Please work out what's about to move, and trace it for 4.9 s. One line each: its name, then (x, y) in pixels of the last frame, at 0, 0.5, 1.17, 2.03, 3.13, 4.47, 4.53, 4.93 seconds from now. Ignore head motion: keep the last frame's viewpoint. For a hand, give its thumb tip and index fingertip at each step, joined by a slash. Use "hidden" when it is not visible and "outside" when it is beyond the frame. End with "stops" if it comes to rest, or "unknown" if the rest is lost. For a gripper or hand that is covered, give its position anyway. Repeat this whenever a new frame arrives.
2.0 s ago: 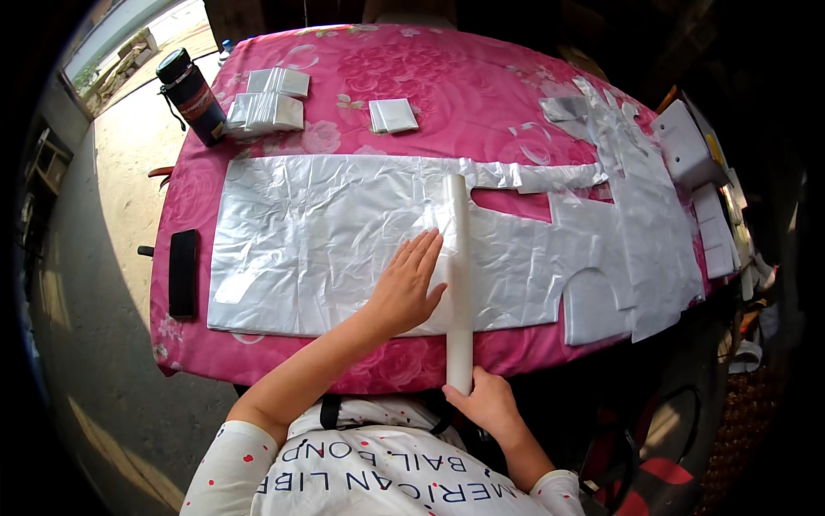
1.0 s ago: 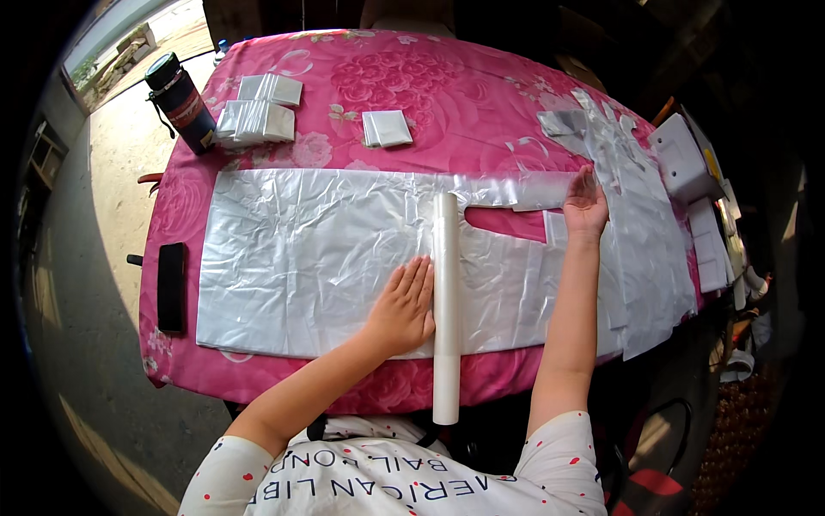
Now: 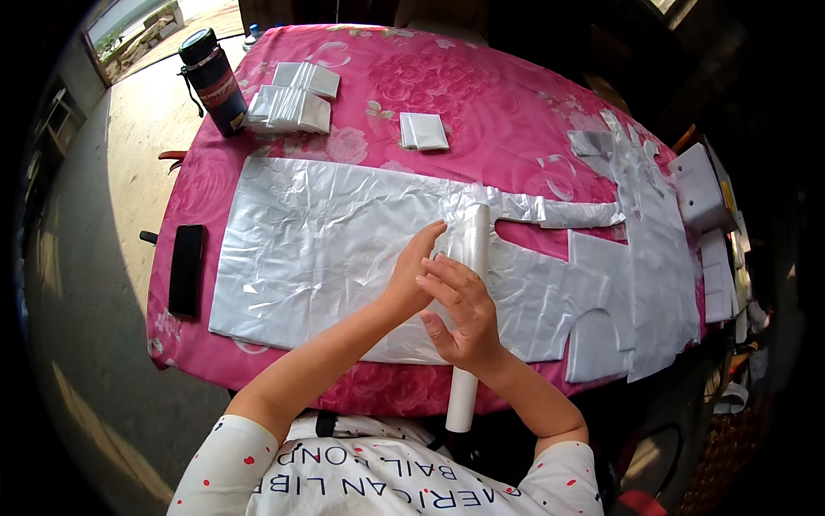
white plastic pipe: (468, 310) (458, 316) (347, 286) (272, 274) (313, 289) (318, 360) (317, 361) (311, 373)
translucent white plastic bag: (361, 262) (358, 264) (286, 263) (262, 251) (306, 265) (327, 334) (325, 335) (322, 347)
left hand: (441, 255)/(438, 223) (447, 203)/(441, 211) (232, 338)/(232, 315) (278, 393)/(261, 348) (294, 419)/(328, 382) (288, 405)/(311, 425) (287, 406)/(311, 424) (284, 414)/(311, 422)
right hand: (414, 313)/(414, 279) (464, 328)/(461, 292) (362, 315)/(347, 281) (244, 257)/(280, 225) (286, 248)/(302, 220) (381, 236)/(381, 243) (372, 247)/(374, 255) (365, 268)/(373, 274)

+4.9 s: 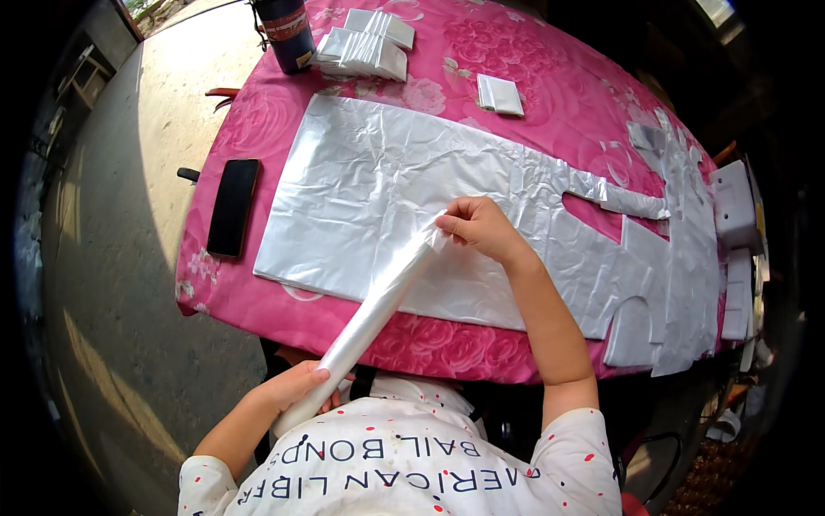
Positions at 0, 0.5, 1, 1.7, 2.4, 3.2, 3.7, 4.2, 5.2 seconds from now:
white plastic pipe: (360, 328) (329, 381) (434, 258) (443, 259) (457, 286) (469, 179) stops
translucent white plastic bag: (380, 299) (497, 241) (448, 231) (448, 234) (439, 256) (433, 268) (436, 281) (437, 275) (443, 246)
left hand: (329, 370)/(352, 380) (295, 428)/(311, 409) (419, 271)/(421, 231) (434, 371)/(451, 314) (433, 383)/(451, 333) (399, 367)/(415, 360) (408, 336)/(434, 303) (411, 310)/(426, 278) (421, 287)/(435, 256)
right hand: (436, 220)/(442, 228) (566, 180)/(566, 189) (495, 155)/(496, 160) (456, 281)/(453, 246) (478, 301)/(463, 276) (464, 307)/(437, 286) (447, 301)/(438, 283) (450, 299)/(442, 287) (462, 271)/(449, 241)

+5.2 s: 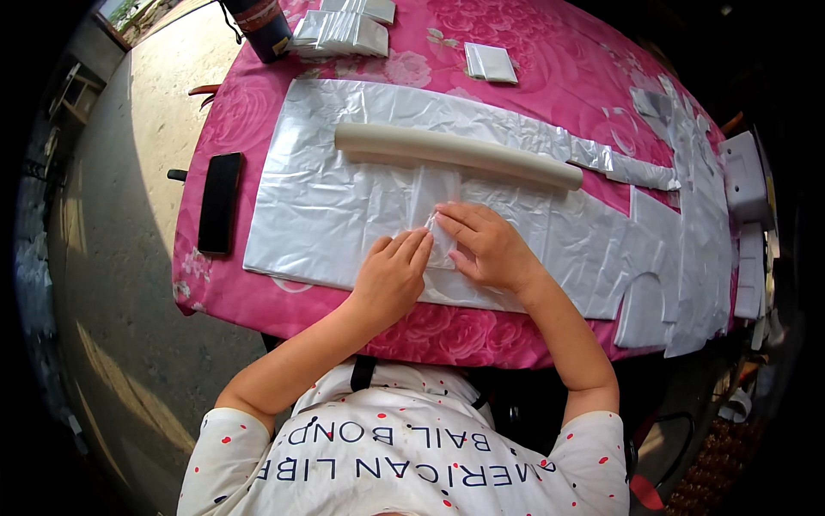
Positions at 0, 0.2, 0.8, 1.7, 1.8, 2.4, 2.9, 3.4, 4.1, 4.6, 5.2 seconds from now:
white plastic pipe: (460, 152) (460, 152) (460, 152) (460, 152) (460, 152) (460, 152) (460, 152) (460, 152) (460, 152) (477, 179) (537, 238)
translucent white plastic bag: (437, 226) (439, 224) (431, 249) (437, 238) (437, 239) (391, 258) (354, 336) (355, 332) (494, 71) (506, 65) (506, 65)
translucent white plastic bag: hidden hidden hidden hidden hidden hidden hidden hidden (440, 184) (440, 184) (489, 209)
left hand: (416, 270)/(429, 236) (414, 269)/(430, 240) (407, 291)/(418, 255) (463, 287)/(434, 211) (464, 288)/(434, 212) (351, 355)/(361, 348) (354, 358)/(358, 352) (356, 350)/(354, 338) (356, 326)/(357, 298) (427, 314)/(434, 257) (533, 324)/(539, 253)
right hand: (459, 251)/(442, 220) (468, 244)/(444, 223) (454, 271)/(449, 262) (449, 241)/(458, 259) (450, 252)/(460, 254) (362, 290)/(369, 235) (350, 346)/(324, 313) (362, 341)/(345, 325) (507, 67)/(517, 67) (520, 252)/(535, 217) (648, 272)/(656, 259)

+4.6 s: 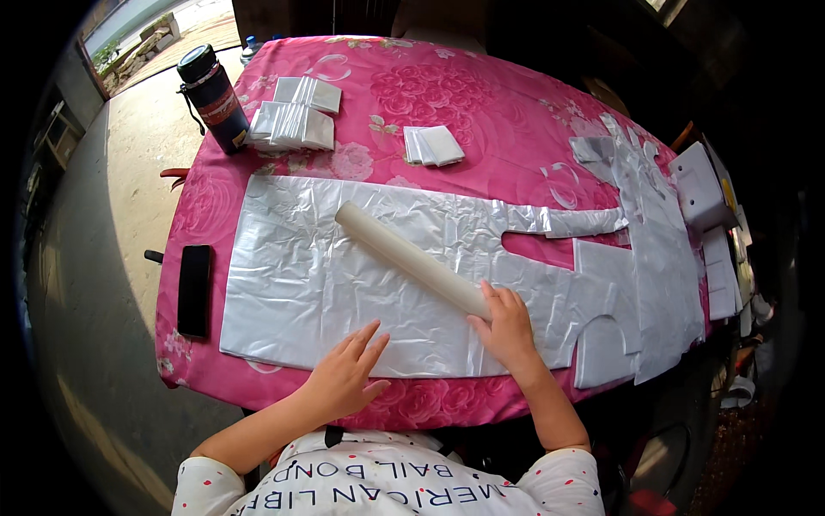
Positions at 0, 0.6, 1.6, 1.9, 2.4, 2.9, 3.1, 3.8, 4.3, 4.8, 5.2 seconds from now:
white plastic pipe: (419, 263) (479, 310) (488, 319) (483, 317) (482, 317) (481, 322) (479, 318) (479, 318) (482, 319) (464, 320) (336, 307)
translucent white plastic bag: (393, 284) (434, 286) (429, 312) (381, 296) (410, 299) (428, 290) (430, 287) (390, 271) (376, 278) (391, 284) (308, 294)
left hand: (385, 387)/(386, 338) (487, 385)/(486, 321) (389, 322)/(389, 329) (298, 300)/(296, 308) (469, 323)/(474, 285) (463, 328)/(464, 291) (464, 327)/(463, 290) (466, 328)/(464, 290) (469, 299)/(464, 256) (443, 205)/(439, 209) (252, 289)/(264, 277)
right hand: (469, 322)/(480, 287) (607, 313)/(614, 298) (444, 413)/(461, 380) (460, 408)/(488, 385) (462, 411)/(487, 387) (484, 271)/(488, 280) (524, 203)/(513, 200) (314, 243)/(306, 217) (435, 335)/(437, 295) (470, 379)/(465, 340) (302, 434)/(270, 404)

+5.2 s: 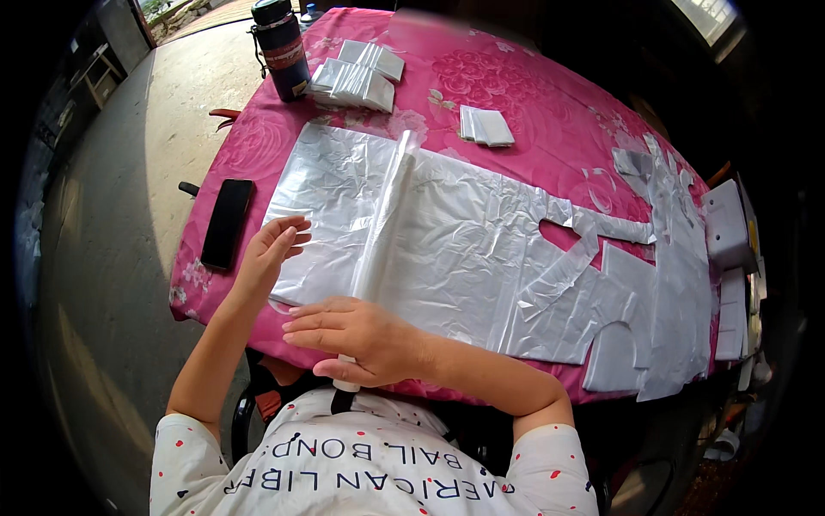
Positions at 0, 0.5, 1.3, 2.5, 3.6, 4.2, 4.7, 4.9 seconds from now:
white plastic pipe: (375, 255) (296, 226) (357, 261) (338, 352) (410, 263) (527, 246) (412, 292) (418, 211)
translucent white plastic bag: (361, 226) (298, 202) (356, 234) (360, 319) (416, 248) (412, 268) (405, 271) (402, 282)
left hand: (291, 227)/(304, 219) (283, 332)/(253, 297) (329, 388)/(338, 360) (306, 393)/(319, 392) (392, 383)/(410, 324) (394, 399)/(417, 344) (403, 397)/(416, 349) (400, 399)/(418, 355)
right hand: (316, 375)/(290, 339) (259, 246)/(253, 219) (326, 249)/(335, 230) (417, 256)/(417, 261) (462, 187)/(464, 182) (532, 273)/(539, 238) (435, 302)/(417, 277) (438, 225)/(424, 197)

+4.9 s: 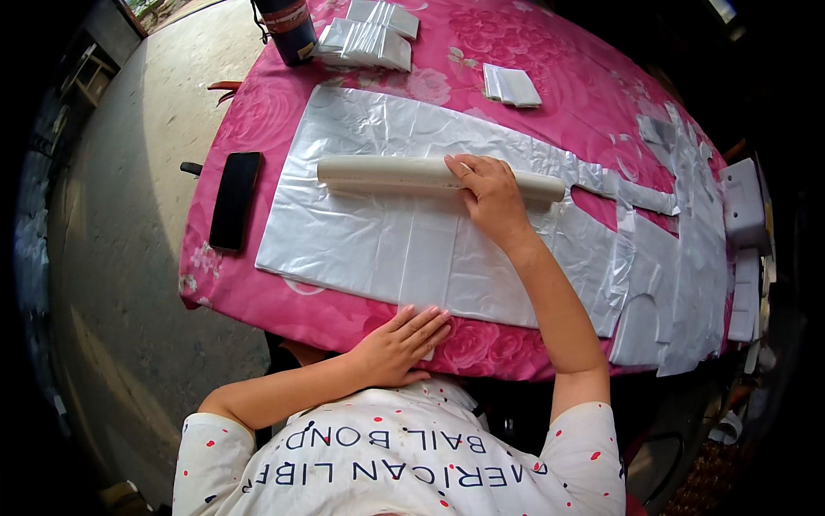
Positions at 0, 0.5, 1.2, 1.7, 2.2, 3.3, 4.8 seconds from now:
translucent white plastic bag: (428, 252) (427, 266) (426, 278) (435, 236) (436, 233) (428, 251) (358, 329)
left hand: (428, 375)/(446, 328) (393, 362)/(404, 352) (400, 316)/(423, 272) (436, 307)/(428, 249) (412, 270)/(429, 235) (420, 270)/(408, 210) (349, 352)/(348, 325)
right hand: (464, 189)/(448, 160) (447, 301)/(423, 284) (448, 292)/(437, 280) (448, 248)/(450, 262) (462, 252)/(443, 228) (445, 254)/(452, 273) (377, 312)/(377, 300)

